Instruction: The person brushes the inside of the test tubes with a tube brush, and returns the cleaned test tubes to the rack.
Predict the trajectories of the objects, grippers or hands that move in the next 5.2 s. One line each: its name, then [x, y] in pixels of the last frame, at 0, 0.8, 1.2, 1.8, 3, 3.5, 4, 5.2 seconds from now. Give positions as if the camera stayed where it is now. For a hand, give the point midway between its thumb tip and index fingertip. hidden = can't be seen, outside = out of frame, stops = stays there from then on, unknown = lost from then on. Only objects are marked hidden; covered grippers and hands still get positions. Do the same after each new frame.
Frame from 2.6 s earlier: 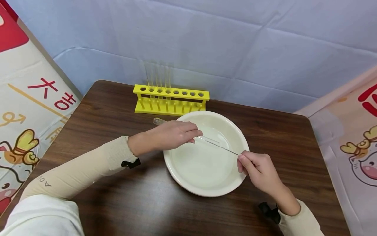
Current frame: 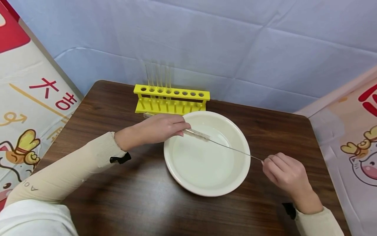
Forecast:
clear glass test tube: [174, 126] [167, 123] [167, 123] [167, 122] [179, 126] [181, 126] [180, 126] [178, 123]
wire-handled tube brush: [227, 147] [234, 149] [236, 149] [236, 144] [206, 136] [198, 133] [197, 132] [207, 136]
left hand: [191, 132] [183, 128] [182, 128] [184, 127] [198, 135] [201, 134] [201, 134] [198, 131]
right hand: [270, 163] [281, 169] [284, 167] [287, 166] [253, 154] [241, 156] [237, 152] [256, 158]

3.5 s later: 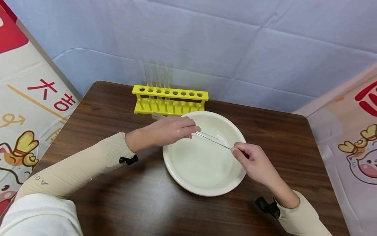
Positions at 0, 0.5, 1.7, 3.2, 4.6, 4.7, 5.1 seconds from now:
clear glass test tube: [180, 127] [179, 127] [177, 123] [169, 123] [153, 118] [152, 118] [149, 112]
wire-handled tube brush: [197, 133] [196, 132] [205, 136] [221, 144] [244, 147] [245, 147] [243, 153]
left hand: [200, 134] [199, 134] [197, 131] [184, 127] [169, 123] [168, 123] [164, 115]
right hand: [240, 155] [235, 152] [254, 158] [271, 165] [284, 164] [283, 165] [279, 167]

